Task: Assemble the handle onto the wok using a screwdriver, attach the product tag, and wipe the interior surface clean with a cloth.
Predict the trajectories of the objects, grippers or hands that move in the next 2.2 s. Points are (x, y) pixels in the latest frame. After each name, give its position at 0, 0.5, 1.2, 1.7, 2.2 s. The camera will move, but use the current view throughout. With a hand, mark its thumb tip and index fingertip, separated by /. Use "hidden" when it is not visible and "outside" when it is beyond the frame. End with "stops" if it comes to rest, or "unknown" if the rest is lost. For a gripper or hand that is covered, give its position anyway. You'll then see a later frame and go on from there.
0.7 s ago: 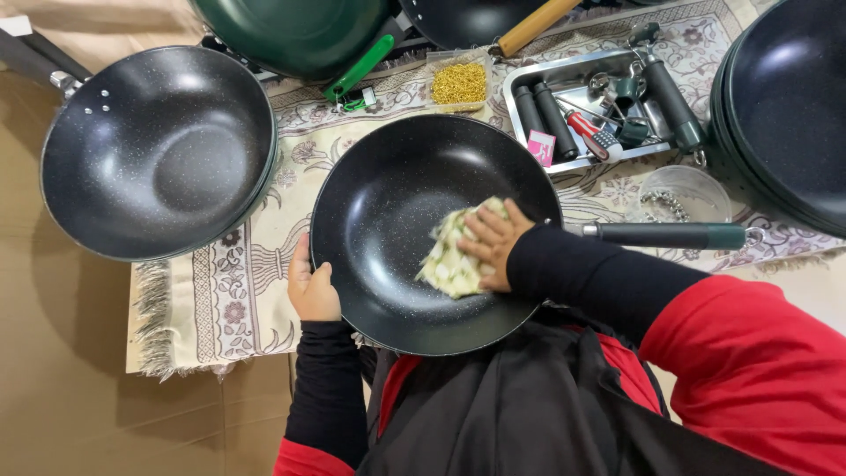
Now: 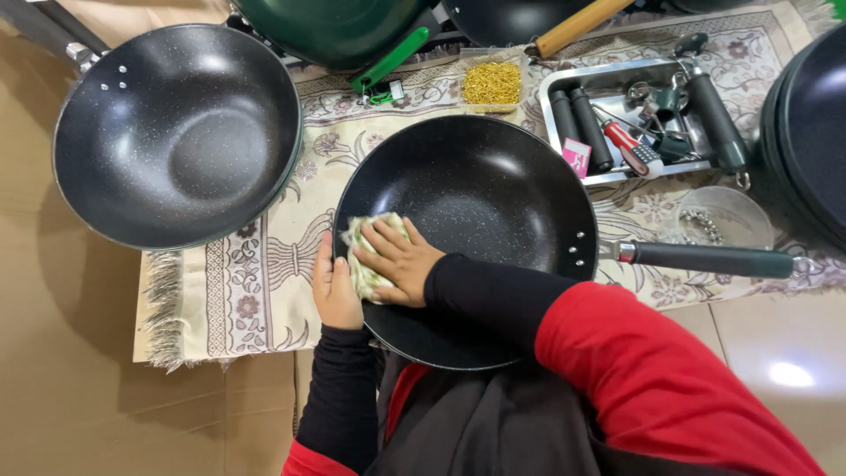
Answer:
pale yellow-green cloth: (373, 254) (392, 173) (483, 241) (394, 331) (483, 320)
black speckled wok with dark green-tipped handle: (464, 242) (468, 244) (461, 241) (462, 225) (461, 239)
right hand: (374, 296)/(358, 253) (402, 201)/(382, 164) (500, 277)/(487, 234) (411, 361)/(392, 321) (498, 349)/(486, 317)

